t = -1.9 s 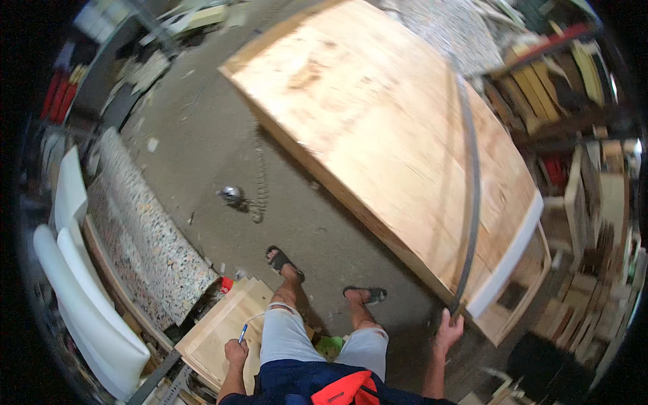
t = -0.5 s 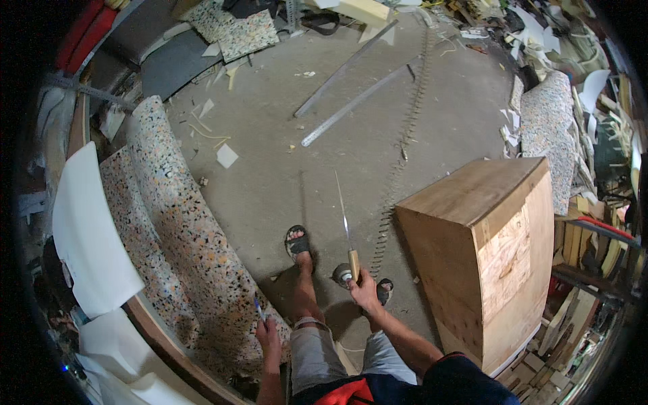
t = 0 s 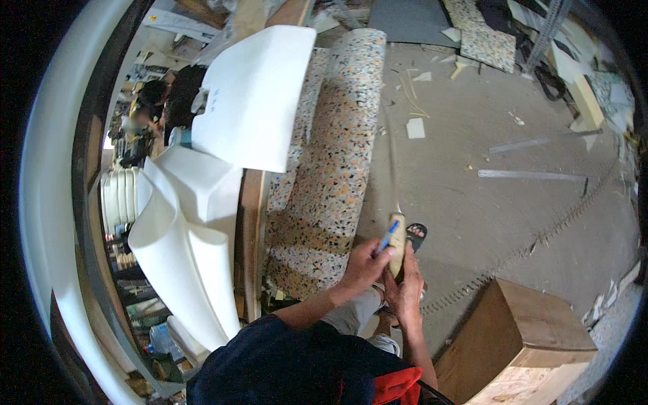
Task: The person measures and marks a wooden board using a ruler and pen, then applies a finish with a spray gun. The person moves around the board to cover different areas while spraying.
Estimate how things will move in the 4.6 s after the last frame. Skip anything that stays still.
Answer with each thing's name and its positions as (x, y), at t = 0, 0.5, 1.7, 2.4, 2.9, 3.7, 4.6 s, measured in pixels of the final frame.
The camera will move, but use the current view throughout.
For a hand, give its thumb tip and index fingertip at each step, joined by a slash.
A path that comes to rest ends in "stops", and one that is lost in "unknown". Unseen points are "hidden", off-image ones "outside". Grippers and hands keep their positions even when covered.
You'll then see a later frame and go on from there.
metal spray gun with canister: (415, 294) (415, 294) (416, 301) outside outside outside outside
coiled air hose: (532, 246) (532, 246) (532, 246) (405, 375) outside outside (343, 379)
long knife with wooden handle: (396, 215) (209, 130) hidden hidden hidden hidden hidden
blue pen: (387, 238) (210, 129) hidden hidden hidden hidden hidden
left hand: (384, 250)/(377, 248) (220, 142)/(211, 148) (361, 186)/(360, 169) (448, 325)/(454, 319) (419, 349)/(424, 341) (371, 377)/(369, 365) (356, 382)/(376, 382)
right hand: (389, 270)/(411, 243) (432, 309)/(440, 304) (401, 310)/(405, 308) outside outside outside outside

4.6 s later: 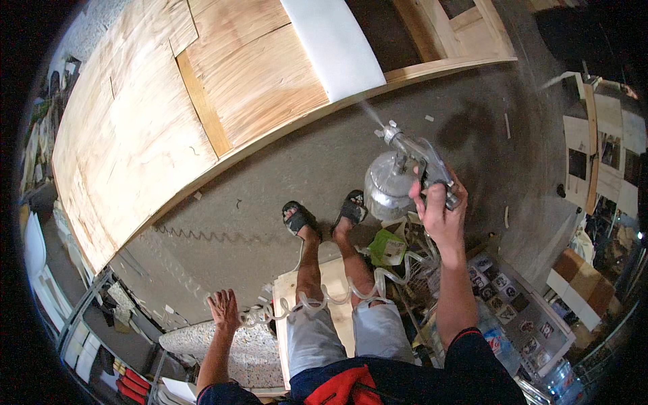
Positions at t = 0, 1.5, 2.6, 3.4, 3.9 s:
metal spray gun with canister: (401, 176) (323, 219) (438, 111) (470, 60) outside
coiled air hose: (278, 307) (284, 378) (318, 348) (370, 285) (411, 250)
left hand: (239, 314)/(227, 289) (284, 366)/(295, 367) (276, 325)/(282, 322) (320, 288)/(325, 295) (354, 277)/(362, 284)
right hand: (431, 180)/(418, 175) (345, 216)/(345, 217) (461, 109)/(452, 103) (485, 57)/(461, 51) outside

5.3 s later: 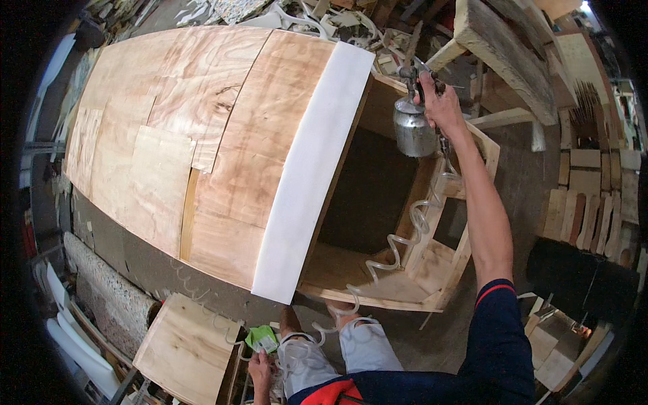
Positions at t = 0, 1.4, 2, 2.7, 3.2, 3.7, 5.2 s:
metal spray gun with canister: (415, 115) (389, 162) (330, 284) (321, 276) (335, 155) (293, 143) (213, 329)
coiled air hose: (324, 332) (285, 351) (223, 357) (220, 352) (193, 323) (171, 321) (121, 316)
left hand: (261, 350)/(267, 358) (247, 351)/(253, 357) (191, 327)/(198, 332) (195, 334)/(187, 316) (177, 323)/(169, 302) (166, 323)/(161, 321) (112, 289)/(110, 280)
right hand: (422, 72)/(421, 92) (401, 114)/(405, 132) (355, 272)/(366, 278) (331, 261)/(345, 273) (346, 89)/(365, 115) (307, 62)/(328, 94) (222, 334)/(225, 332)

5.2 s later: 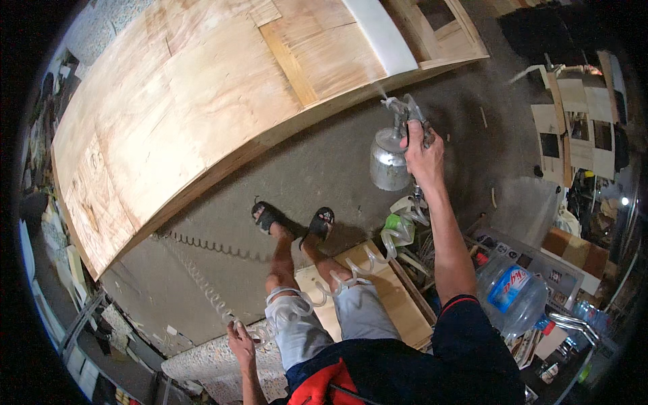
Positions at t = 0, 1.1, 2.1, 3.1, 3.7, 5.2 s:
metal spray gun with canister: (394, 147) (203, 246) (187, 228) (314, 111) (316, 42) (132, 188)
coiled air hose: (278, 314) (234, 360) (215, 342) (225, 298) (212, 267) (154, 316)
left hand: (238, 324)/(228, 320) (242, 364)/(236, 364) (228, 347)/(225, 350) (217, 305)/(208, 317) (203, 294)/(202, 305) (171, 331)/(168, 329)
right hand: (411, 120)/(405, 139) (201, 234)/(214, 226) (185, 213)/(196, 214) (345, 71)/(337, 92) outside/(338, 12) (115, 152)/(134, 166)

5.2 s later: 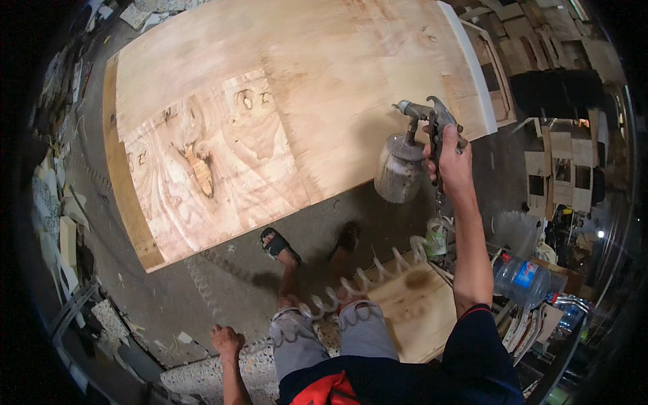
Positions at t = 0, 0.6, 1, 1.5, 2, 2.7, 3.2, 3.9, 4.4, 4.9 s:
metal spray gun with canister: (407, 154) (315, 179) (339, 199) (357, 235) (327, 276) (413, 223) (293, 273) (259, 269) (267, 236) (209, 287)
coiled air hose: (299, 312) (279, 324) (271, 325) (280, 333) (284, 348) (300, 350) (244, 359) (207, 357) (198, 336) (164, 340)
left hand: (239, 338)/(230, 335) (251, 330)/(248, 336) (235, 328)/(238, 343) (230, 332)/(229, 342) (237, 351)/(235, 359) (237, 363)/(239, 369) (211, 367)/(213, 373) (177, 354)/(181, 361) (174, 342)/(178, 349) (147, 331)/(151, 339)
right hand: (446, 124)/(428, 139) (355, 149)/(339, 166) (366, 192)/(360, 203) (373, 240)/(371, 230) (341, 271)/(334, 270) (436, 209)/(428, 209) (310, 278)/(312, 276) (275, 269)/(276, 271) (287, 232)/(289, 238) (230, 303)/(233, 287)

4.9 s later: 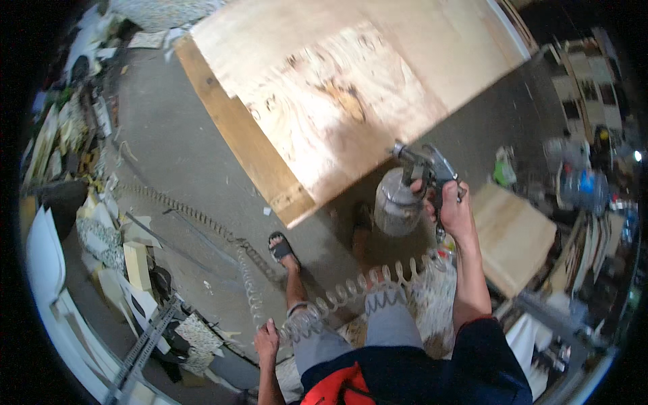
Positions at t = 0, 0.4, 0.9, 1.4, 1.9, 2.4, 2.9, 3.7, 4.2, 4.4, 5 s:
metal spray gun with canister: (404, 190) (355, 256) (402, 217) (296, 279) (238, 258) (235, 249) (181, 164) (173, 127) (178, 146) (185, 165) (240, 216)
coiled air hose: (316, 309) (270, 322) (253, 309) (159, 255) (142, 229) (148, 228) (126, 205) (127, 196) (133, 201) (145, 203) (131, 229)
left hand: (269, 321)/(271, 331) (221, 317)/(222, 327) (190, 301)/(191, 310) (114, 209)/(111, 218) (118, 194)/(111, 200) (125, 206)/(118, 211) (120, 207)/(117, 212) (122, 213)/(122, 215) (127, 205)/(130, 199) (128, 211)/(124, 214) (128, 218)/(124, 216)
right hand: (449, 179)/(420, 188) (376, 252)/(369, 256) (416, 215)/(416, 211) (322, 303)/(308, 293) (254, 278)/(259, 268) (255, 263)/(254, 260) (190, 164)/(203, 169) (179, 117)/(189, 127) (175, 147)/(186, 158) (193, 177)/(196, 182) (245, 230)/(249, 231)

